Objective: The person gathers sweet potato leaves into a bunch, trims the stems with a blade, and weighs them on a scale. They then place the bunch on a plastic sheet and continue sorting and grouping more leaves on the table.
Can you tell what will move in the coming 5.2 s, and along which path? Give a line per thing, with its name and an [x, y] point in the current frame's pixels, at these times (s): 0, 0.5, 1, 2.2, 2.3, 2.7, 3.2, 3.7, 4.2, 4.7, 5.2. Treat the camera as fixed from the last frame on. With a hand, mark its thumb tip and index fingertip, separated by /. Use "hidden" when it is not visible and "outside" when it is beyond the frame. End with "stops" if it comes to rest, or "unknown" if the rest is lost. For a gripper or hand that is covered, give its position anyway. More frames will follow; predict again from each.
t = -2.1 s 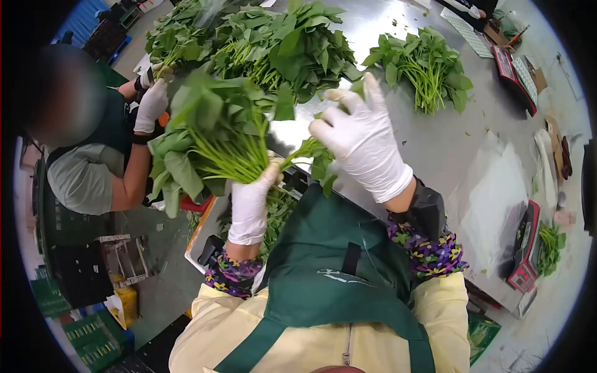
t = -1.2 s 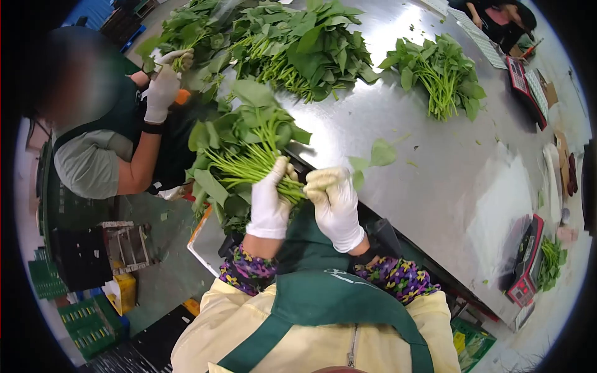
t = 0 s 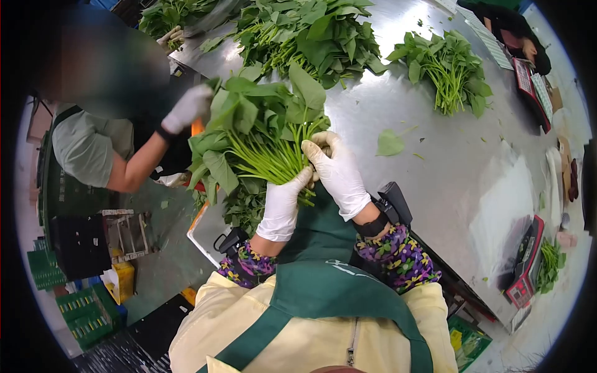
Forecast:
large bunch of sweet potato leaves: [263, 140] [268, 138] [286, 137] [402, 150] [404, 158] [425, 202] [503, 240] [521, 249] [542, 239] hidden [536, 251]
left hand: [309, 169]/[307, 163] [310, 168]/[307, 155] [328, 180]/[327, 167] [420, 218]/[411, 220] [418, 235]/[407, 234] [409, 294]/[404, 287] [492, 219]/[491, 208] [537, 230]/[533, 231] [554, 264]/[551, 264] [542, 255]/[537, 251] [536, 258]/[533, 258]
right hand: [307, 145]/[310, 147] [303, 152]/[305, 147] [334, 166]/[343, 146] [418, 197]/[400, 172] [421, 209]/[404, 184] [429, 259]/[429, 254] [541, 273]/[541, 259] [558, 272]/[559, 259] unknown

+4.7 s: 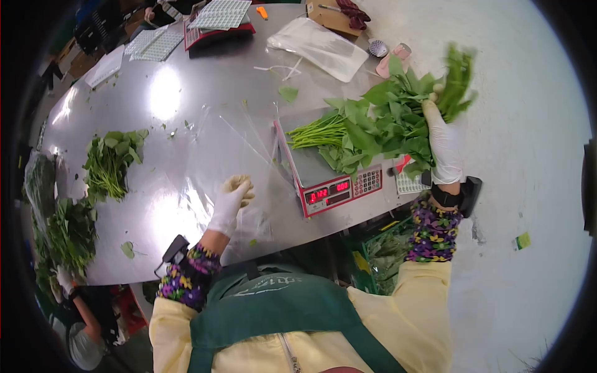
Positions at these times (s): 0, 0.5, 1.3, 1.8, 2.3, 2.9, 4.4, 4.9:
large bunch of sweet potato leaves: [410, 114] [337, 134] [332, 135] [349, 128] stops
small bunch of sweet potato leaves: [112, 163] [112, 163] [112, 163] [112, 163] [112, 163] [134, 145] [148, 162] [127, 321]
left hand: [247, 180]/[247, 179] [288, 166]/[285, 170] [286, 169]/[282, 168] [274, 176]/[274, 177] [213, 197]/[212, 197] [151, 162]/[129, 173] [141, 189]/[128, 175] [146, 345]/[132, 349]
right hand: [430, 97]/[432, 90] [319, 148]/[322, 117] [335, 131]/[332, 118] [341, 182]/[339, 174] [260, 220]/[256, 218] [220, 232]/[213, 224] stops

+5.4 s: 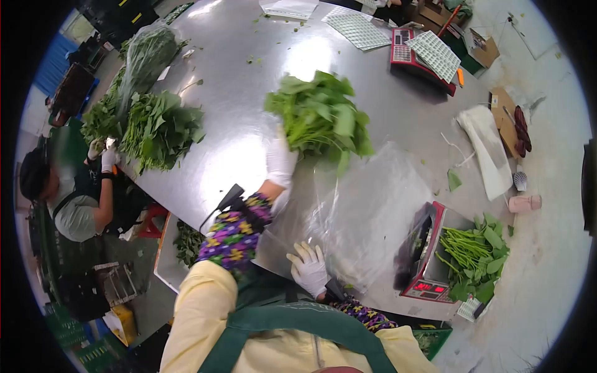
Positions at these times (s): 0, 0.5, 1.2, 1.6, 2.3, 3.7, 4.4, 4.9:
small bunch of sweet potato leaves: [317, 117] [162, 231] [260, 87] [346, 98] [337, 106] stops
left hand: [294, 148]/[279, 123] [154, 262]/[137, 250] [254, 135]/[246, 119] [319, 120]/[311, 101] [240, 214]/[244, 190] [193, 220]/[193, 202] [150, 145]/[141, 140] [182, 149]/[170, 145]
right hand: [295, 266]/[291, 255] [295, 266]/[292, 256] [346, 209]/[352, 193] [346, 238]/[351, 220] [280, 273]/[277, 258] [273, 276]/[265, 260] [268, 275]/[263, 262] [263, 277]/[259, 262]

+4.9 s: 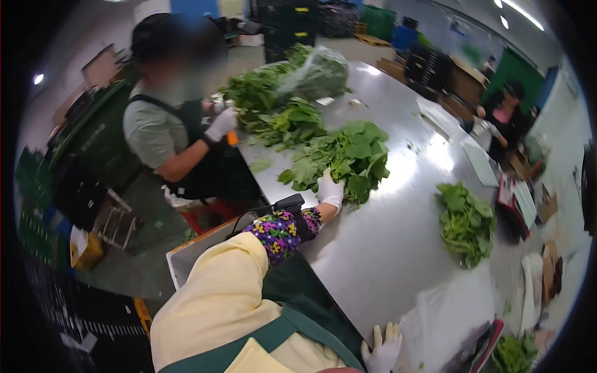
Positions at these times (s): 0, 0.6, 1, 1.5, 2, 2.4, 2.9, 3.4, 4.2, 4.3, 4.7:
pile of sweet potato leaves: [340, 160] [352, 170] stops
left hand: [343, 183]/[329, 170] [329, 240]/[331, 234] [318, 182]/[312, 167] [249, 201]/[247, 194] [290, 187]/[291, 178] [288, 184]/[289, 180] [288, 186]/[289, 181] [222, 212]/[218, 206] [313, 215]/[313, 202] stops
right hand: [366, 343]/[379, 328] [365, 344]/[377, 328] [366, 344]/[378, 328] [365, 344]/[377, 327] [354, 286]/[360, 273] [343, 202]/[349, 191] [344, 212]/[349, 199] [282, 240]/[285, 227] [313, 262]/[319, 253] [313, 268]/[320, 258] [330, 280]/[337, 269]

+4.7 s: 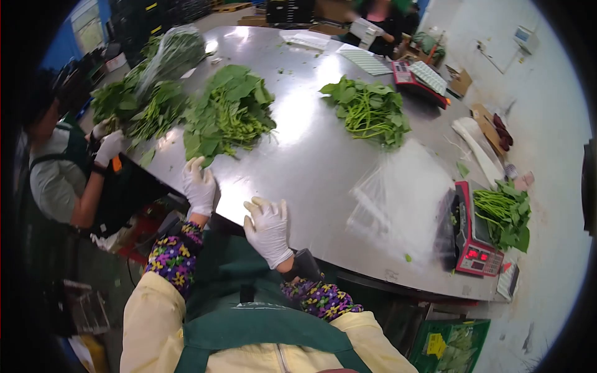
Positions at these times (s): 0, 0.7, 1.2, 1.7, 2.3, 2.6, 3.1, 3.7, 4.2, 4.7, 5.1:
few sweet potato sprigs: hidden hidden hidden [234, 122] [230, 153] [255, 162] [237, 156] [238, 156] [240, 160] [239, 158] [237, 152]
left hand: [207, 171]/[201, 159] [208, 172]/[202, 162] [207, 170]/[203, 164] [229, 123]/[225, 128] [230, 182]/[235, 178] [243, 199]/[246, 195] [233, 184]/[235, 181] [234, 189]/[233, 184] [235, 191]/[235, 187] [237, 193]/[236, 188] [234, 189]/[232, 184]
right hand: [249, 219]/[248, 205] [255, 218]/[253, 208] [253, 218]/[249, 210] [253, 216]/[247, 209] [260, 209]/[258, 204] [247, 203]/[253, 205] [263, 184]/[269, 194] [245, 180]/[248, 185] [242, 184]/[244, 187] stops

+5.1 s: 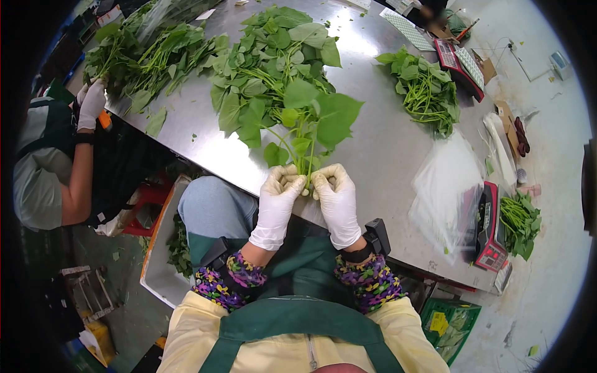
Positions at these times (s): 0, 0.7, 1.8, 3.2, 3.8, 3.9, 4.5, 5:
few sweet potato sprigs: [308, 129] [307, 135] [308, 134] [302, 135] [311, 137] [305, 133] [279, 121] [278, 130]
left hand: [301, 178]/[296, 169] [294, 176]/[292, 169] [299, 181]/[297, 169] [300, 180]/[295, 171] [293, 175]/[294, 167] [293, 177]/[293, 168] [280, 170]/[283, 163] [293, 176]/[289, 167]
right hand: [314, 176]/[317, 178] [322, 177]/[329, 167] [304, 171]/[314, 154] [344, 175]/[350, 145] [301, 197]/[304, 195] [329, 183]/[332, 172] [349, 163]/[337, 160] [301, 197]/[307, 189]

